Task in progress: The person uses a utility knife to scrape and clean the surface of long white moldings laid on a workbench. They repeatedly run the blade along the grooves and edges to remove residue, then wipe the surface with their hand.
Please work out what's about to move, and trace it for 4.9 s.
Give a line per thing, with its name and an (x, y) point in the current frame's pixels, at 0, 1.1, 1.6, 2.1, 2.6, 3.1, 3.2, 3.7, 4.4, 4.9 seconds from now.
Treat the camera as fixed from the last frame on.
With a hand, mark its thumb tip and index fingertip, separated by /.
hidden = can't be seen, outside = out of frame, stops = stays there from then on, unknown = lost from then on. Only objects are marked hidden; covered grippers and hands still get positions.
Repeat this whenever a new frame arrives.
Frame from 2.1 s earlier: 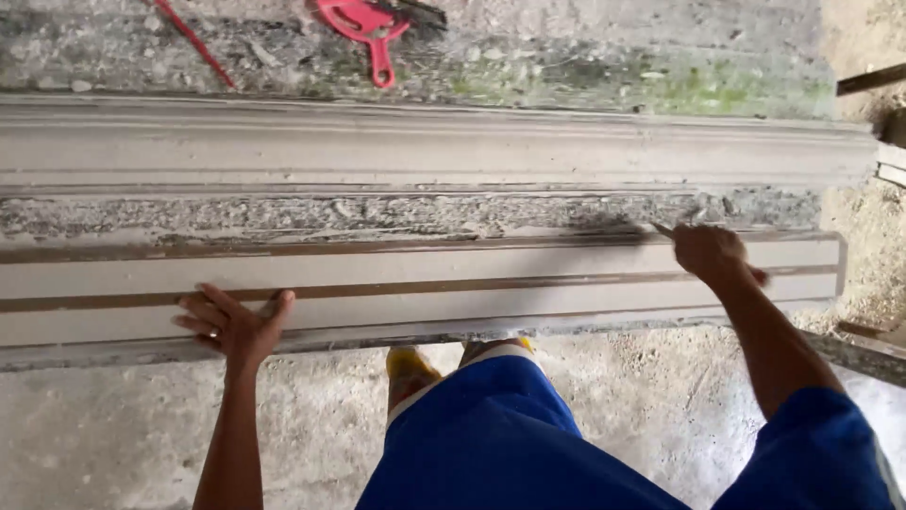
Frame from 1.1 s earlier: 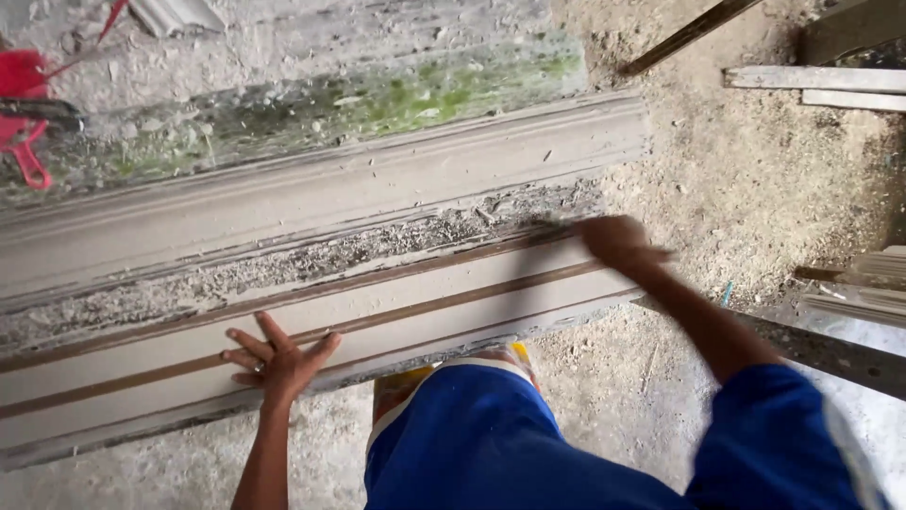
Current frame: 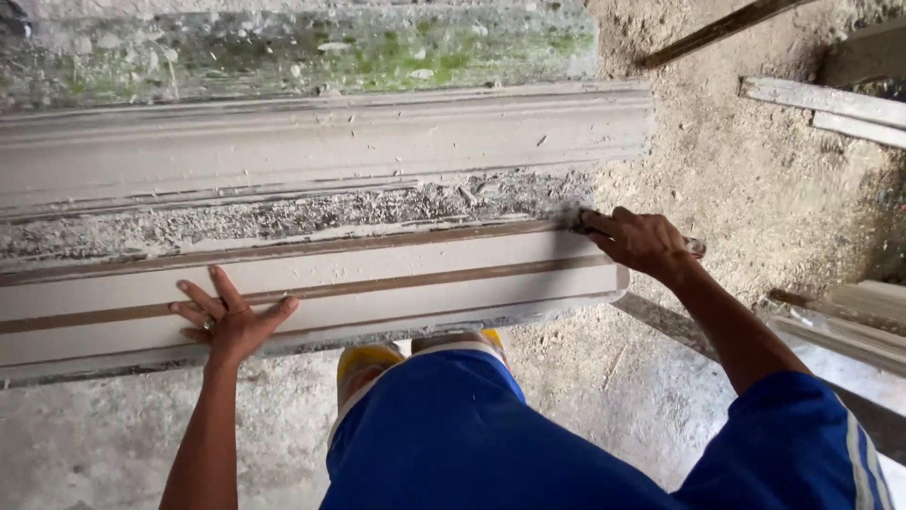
utility knife: (589, 222) (363, 260) (273, 264) (184, 272) (99, 273) (42, 282) outside (386, 251) (639, 303) (594, 302)
left hand: (297, 301)/(209, 272) (298, 300)/(213, 278) (302, 302)/(211, 281) (191, 309)/(92, 315) (187, 311)/(104, 308) (176, 316)/(93, 313) (177, 316)/(96, 314) (188, 313)/(79, 319) (458, 287)/(391, 283) (452, 280)/(388, 277)
right hand: (599, 241)/(588, 220) (368, 274)/(359, 255) (276, 282)/(273, 258) (186, 291)/(198, 262) (93, 292)/(103, 259) (36, 304)/(46, 274) outside (379, 264)/(399, 233) (653, 319)/(640, 300) (617, 311)/(601, 299)

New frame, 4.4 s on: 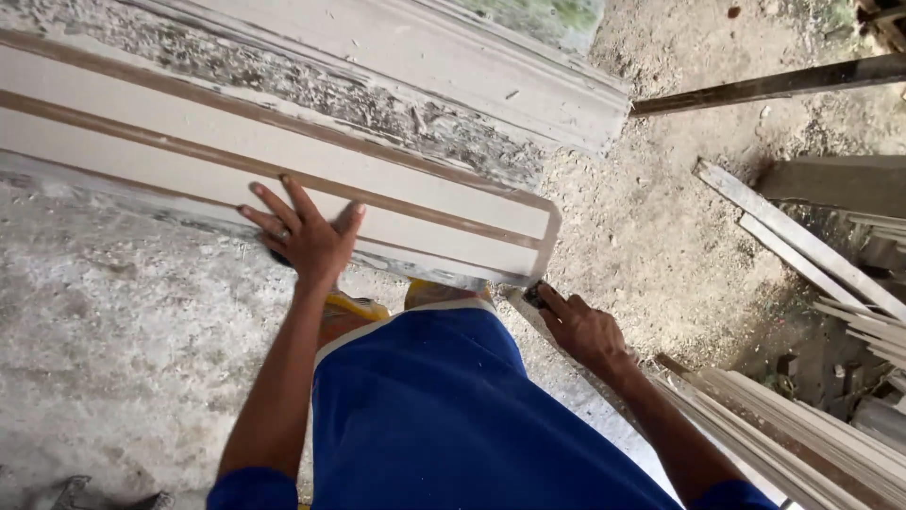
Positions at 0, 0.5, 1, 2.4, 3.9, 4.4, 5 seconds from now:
utility knife: (535, 295) (493, 276) (484, 277) (370, 262) outside outside outside
left hand: (359, 209)/(286, 178) (357, 202)/(286, 170) (343, 208)/(288, 184) (215, 201)/(215, 176) (196, 237)/(174, 203) (102, 276)/(68, 247) outside
right hand: (542, 314)/(537, 292) (511, 293)/(500, 275) (504, 301)/(482, 272) (373, 280)/(365, 247) outside outside outside

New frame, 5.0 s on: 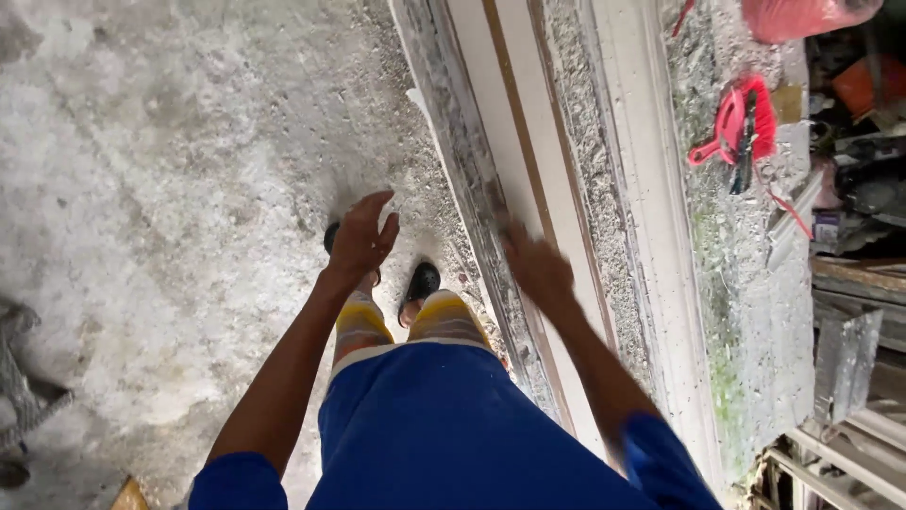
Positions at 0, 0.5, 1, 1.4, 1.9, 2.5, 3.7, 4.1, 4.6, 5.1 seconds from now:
utility knife: (503, 215) (484, 147) (464, 87) outside outside outside outside outside outside outside
left hand: (395, 216)/(396, 192) (435, 81)/(465, 22) (418, 64)/(456, 40) outside outside outside outside outside outside outside
right hand: (502, 247)/(511, 231) (485, 164)/(497, 147) (464, 110)/(477, 86) (428, 24)/(439, 29) outside outside outside outside outside outside

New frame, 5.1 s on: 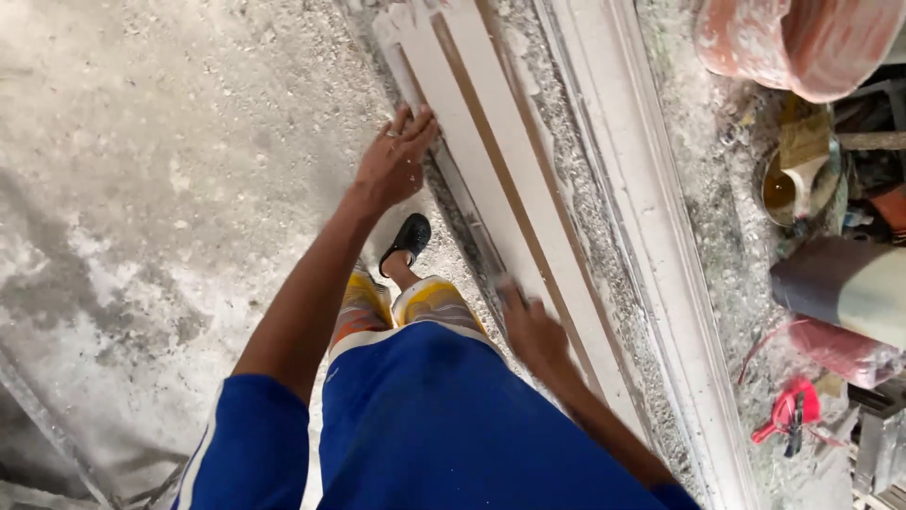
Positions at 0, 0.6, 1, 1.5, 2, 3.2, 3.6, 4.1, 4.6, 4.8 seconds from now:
utility knife: (508, 289) (440, 158) (450, 177) (438, 164) (427, 119) (396, 75) (400, 91) (391, 78) (392, 68) (397, 50)
left hand: (413, 167)/(434, 123) (379, 102)/(403, 64) (381, 89)/(397, 42) (372, 83)/(401, 59) (368, 82)/(399, 56) (376, 80)/(398, 56) (387, 29)/outside (386, 57)/(376, 60) (411, 57)/(396, 51) (417, 53)/(397, 49)
right hand: (498, 301)/(506, 272) (438, 186)/(449, 156) (452, 202)/(457, 173) (428, 192)/(437, 162) (419, 139)/(428, 110) (404, 106)/(415, 68) (396, 99)/(401, 81) (376, 80)/(406, 68) (370, 64)/(399, 71) (371, 51)/(401, 55)

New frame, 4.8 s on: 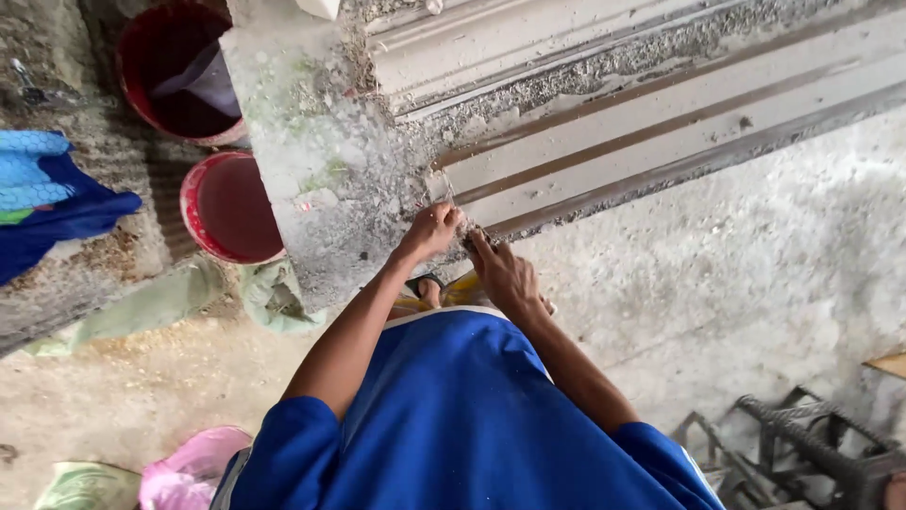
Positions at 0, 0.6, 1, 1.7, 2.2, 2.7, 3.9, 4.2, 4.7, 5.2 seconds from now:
utility knife: (471, 239) (466, 246) (466, 250) (462, 270) (471, 239) (476, 232) (459, 210) (453, 208) (448, 204) (443, 187)
left hand: (462, 214)/(453, 227) (479, 215)/(470, 228) (483, 216)/(470, 230) (442, 227)/(427, 240) (443, 230)/(432, 245) (449, 241)/(443, 251) (446, 197)/(428, 203) (462, 178)/(446, 191) (473, 168)/(458, 183) (468, 180)/(461, 188)
right hand: (472, 261)/(474, 237) (454, 261)/(459, 241) (453, 268)/(462, 245) (458, 280)/(461, 261) (463, 257)/(468, 234) (472, 239)/(475, 220) (451, 223)/(461, 201) (447, 226)/(450, 198) (438, 219)/(444, 199) (432, 201)/(438, 181)

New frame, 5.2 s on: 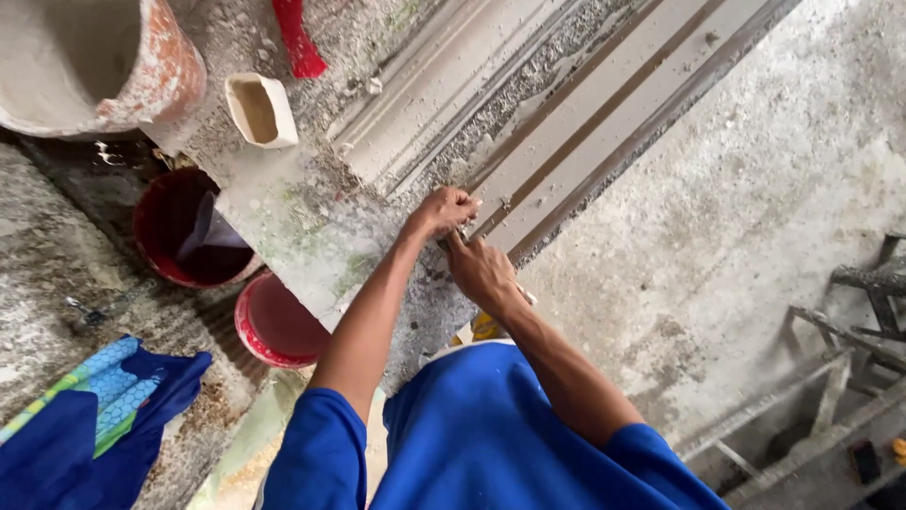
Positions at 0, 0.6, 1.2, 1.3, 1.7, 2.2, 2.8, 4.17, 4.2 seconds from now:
utility knife: (454, 238) (458, 236) (481, 265) (478, 268) (513, 283) (492, 288) (512, 267) (588, 274) (585, 259)
left hand: (472, 211)/(469, 221) (475, 214)/(470, 223) (464, 213)/(456, 225) (462, 210)/(453, 222) (452, 236)/(439, 251) (478, 274)/(466, 285) (508, 251)/(488, 212) (508, 287)/(508, 250) (512, 280)/(512, 243)
right hand: (451, 255)/(447, 234) (452, 260)/(447, 240) (476, 292)/(468, 259) (473, 290)/(466, 253) (520, 307)/(508, 279) (485, 292)/(498, 281) (502, 273)/(519, 263) (583, 271)/(581, 261) (577, 267)/(578, 254)

